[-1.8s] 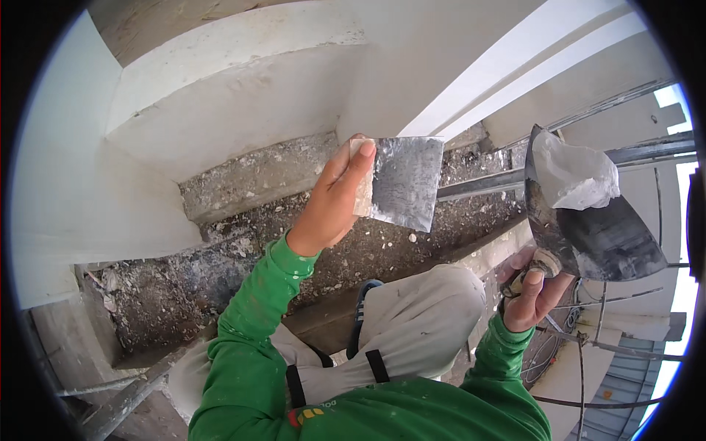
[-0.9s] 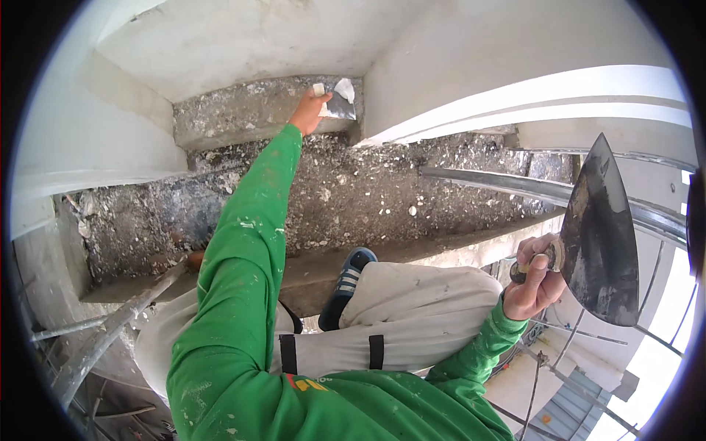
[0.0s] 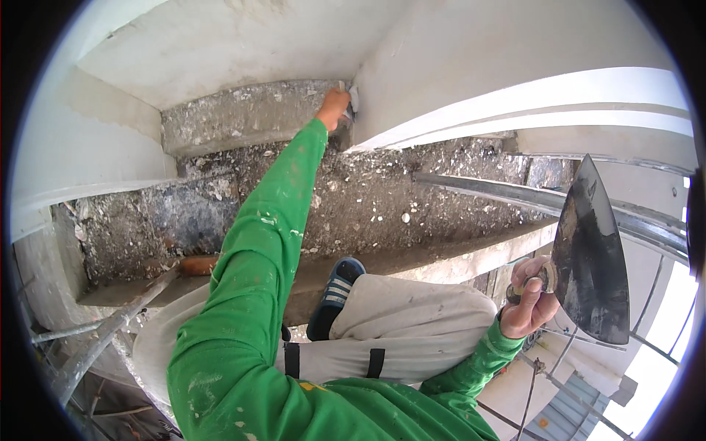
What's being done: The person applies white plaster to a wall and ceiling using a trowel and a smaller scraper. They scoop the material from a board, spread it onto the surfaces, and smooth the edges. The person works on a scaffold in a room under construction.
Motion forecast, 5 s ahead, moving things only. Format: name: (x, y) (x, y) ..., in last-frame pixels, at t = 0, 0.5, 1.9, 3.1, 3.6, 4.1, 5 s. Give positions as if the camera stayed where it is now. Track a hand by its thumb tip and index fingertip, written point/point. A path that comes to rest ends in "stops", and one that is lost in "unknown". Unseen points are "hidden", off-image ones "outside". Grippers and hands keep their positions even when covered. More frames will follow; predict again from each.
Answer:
small rectangular metal scraper: (347, 103) (392, 60) (356, 84) (350, 119) (408, 61) (371, 16) (349, 101)
wide putty knife with handle: (585, 259) (579, 245) (602, 271) (608, 254) (608, 232) (617, 250) (611, 267)
left hand: (350, 95)/(354, 93) (392, 49)/(393, 50) (333, 63)/(342, 55) (357, 111)/(359, 108) (416, 53)/(417, 53) outside/(380, 1) (352, 94)/(354, 93)
right hand: (537, 282)/(539, 263) (531, 270)/(524, 258) (560, 304)/(556, 272) (578, 284)/(573, 259) (574, 274)/(565, 248) (577, 287)/(574, 258) (579, 300)/(572, 278)

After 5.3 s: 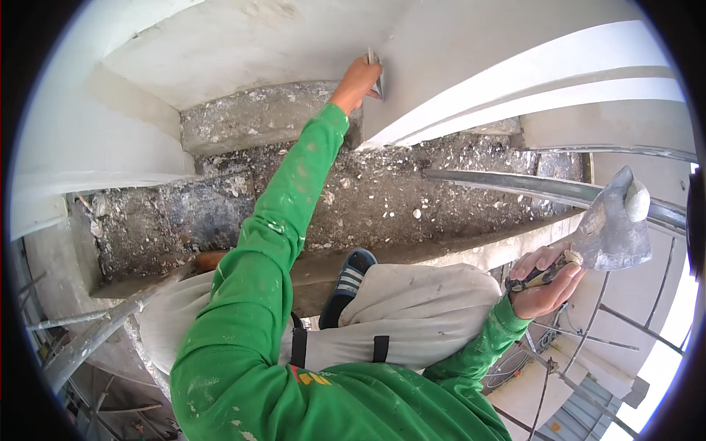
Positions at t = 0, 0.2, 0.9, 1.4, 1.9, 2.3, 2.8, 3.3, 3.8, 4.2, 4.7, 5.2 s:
small rectangular metal scraper: (376, 75) (398, 37) (480, 155) outside (404, 116) (439, 193) (311, 80) (341, 98) (351, 92) (369, 71) (423, 16) outside
wide putty knife with handle: (608, 228) (601, 209) (568, 229) (554, 211) (610, 269) (487, 215) (624, 289) (604, 248) (599, 242) (592, 235) (581, 218) (535, 165)
left hand: (380, 68)/(383, 68) (401, 29)/(405, 30) (458, 97)/(478, 83) (183, 5)/outside (377, 89)/(408, 75) (384, 117)/(425, 92) (306, 75)/(308, 69) (341, 91)/(341, 86) (353, 86)/(354, 80) (372, 63)/(375, 57) outside outside
right hand: (579, 267)/(574, 241) (572, 251)/(562, 229) (535, 240)/(554, 220) (540, 286)/(525, 240) (542, 307)/(559, 266) (497, 244)/(505, 214) (544, 309)/(551, 264) (552, 278)/(551, 249) (552, 275)/(552, 245) (545, 268)/(543, 239) (536, 251)/(531, 222) (530, 247)/(503, 194)

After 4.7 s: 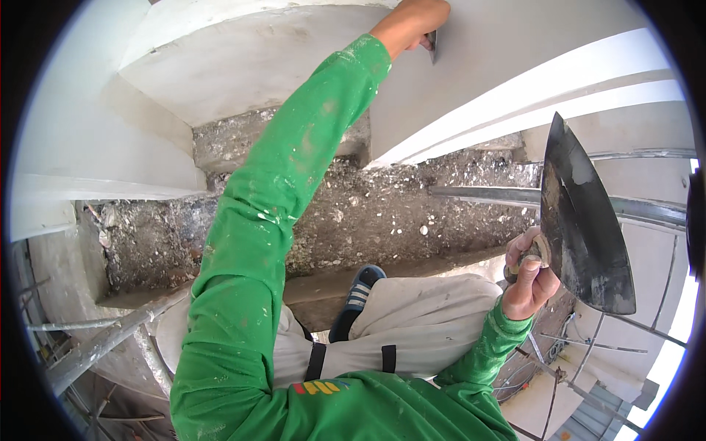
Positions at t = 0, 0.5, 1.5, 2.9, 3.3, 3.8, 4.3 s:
small rectangular metal scraper: (432, 42) outside (354, 114) (428, 42) (348, 93) (368, 114) (381, 90)
wide putty knife with handle: (578, 226) (535, 180) (602, 213) (589, 195) (592, 199) (594, 216) (590, 212)
left hand: (435, 7)/(429, 13) outside (353, 110)/(351, 106) (429, 28)/(431, 32) (349, 85)/(353, 84) (366, 107)/(367, 107) (379, 81)/(382, 84)
right hand: (538, 258)/(533, 232) (532, 252)/(507, 207) (576, 261)/(568, 228) (568, 249)/(557, 217) (568, 252)/(562, 219) (576, 263)/(568, 233) (568, 262)/(560, 233)

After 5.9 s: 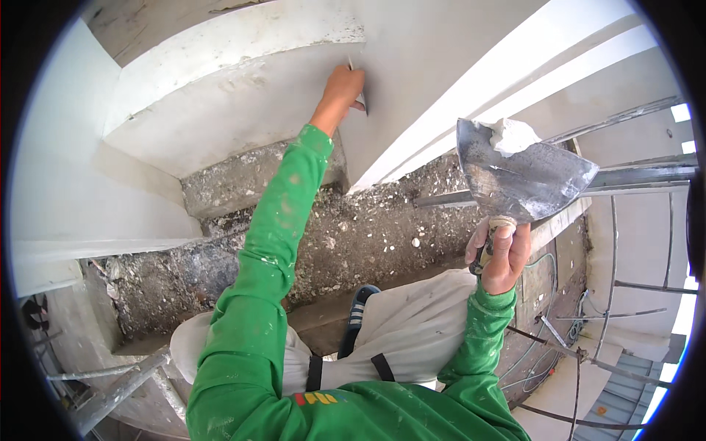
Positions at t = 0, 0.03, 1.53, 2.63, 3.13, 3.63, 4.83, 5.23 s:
small rectangular metal scraper: (362, 88) (364, 86) (310, 135) (365, 131) (349, 57) (363, 162) (303, 86) (371, 156)
wide putty knife with handle: (518, 176) (520, 176) (578, 212) (544, 180) (559, 190) (484, 215) (532, 234) (600, 244)
left hand: (360, 77)/(362, 75) (362, 70)/(363, 69) (308, 132)/(308, 124) (365, 124)/(366, 117) (344, 51)/(358, 38) (321, 142)/(363, 106) (206, 109)/(234, 63) (351, 155)/(351, 137)
right hand: (508, 226)/(497, 216) (507, 223)/(496, 217) (547, 273)/(533, 234) (529, 224)/(516, 203) (530, 241)/(521, 212) (518, 251)/(506, 220) (517, 303)/(501, 259) (568, 321)/(550, 280)

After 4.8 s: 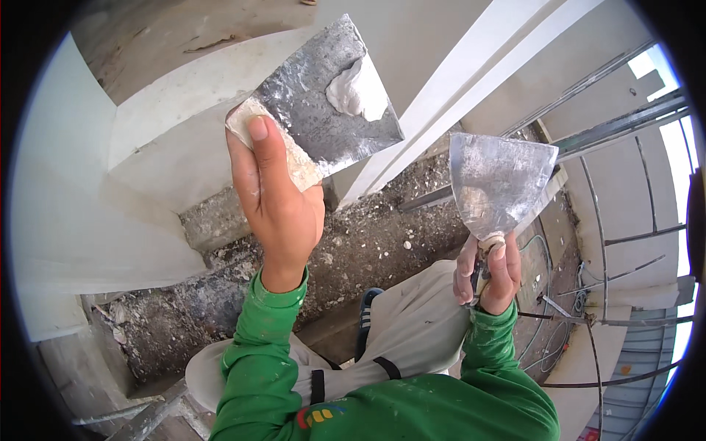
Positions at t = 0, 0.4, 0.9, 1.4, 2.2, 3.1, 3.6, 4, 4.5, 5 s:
small rectangular metal scraper: (318, 106) (359, 161) (306, 175) (321, 162) (336, 117) (300, 173) (327, 177) (338, 153) (356, 67) (331, 161)
wide putty knife with handle: (499, 191) (555, 182) (519, 188) (531, 190) (503, 183) (510, 178) (508, 173) (503, 170) (516, 164) (459, 199)
left hand: (255, 122)/(260, 92) (343, 162)/(340, 148) (304, 172)/(301, 165) (319, 158)/(314, 154) (340, 107)/(339, 111) (297, 164)/(299, 163) (324, 169)/(323, 170) (338, 148)/(338, 142) (356, 66)/(359, 51) (301, 161)/(312, 137)
right hand: (501, 246)/(480, 217) (549, 250)/(524, 222) (515, 233)/(497, 213) (525, 231)/(518, 211) (499, 226)/(491, 203) (505, 224)/(497, 199) (505, 217)/(497, 198) (500, 214)/(492, 195) (507, 217)/(503, 188) (477, 226)/(470, 201)

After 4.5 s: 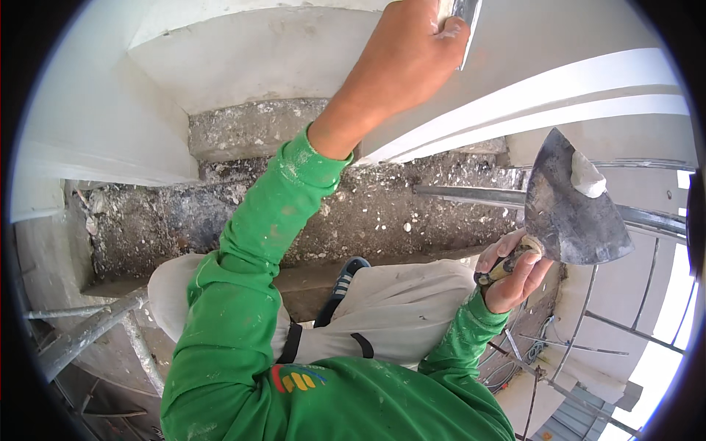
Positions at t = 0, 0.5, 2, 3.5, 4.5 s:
small rectangular metal scraper: (462, 24) (399, 109) (330, 124) (463, 70) (366, 120)
wide putty knife with handle: (570, 207) (495, 211) (603, 236) (595, 192) (597, 222)
left hand: (465, 23)/(471, 11) (362, 93)/(387, 71) (329, 121)/(331, 115) (460, 90)/(453, 68) (368, 114)/(370, 112)
right hand: (541, 255)/(546, 223) (500, 246)/(507, 219) (562, 254)/(558, 233) (564, 217)/(552, 208) (570, 244)/(557, 237)

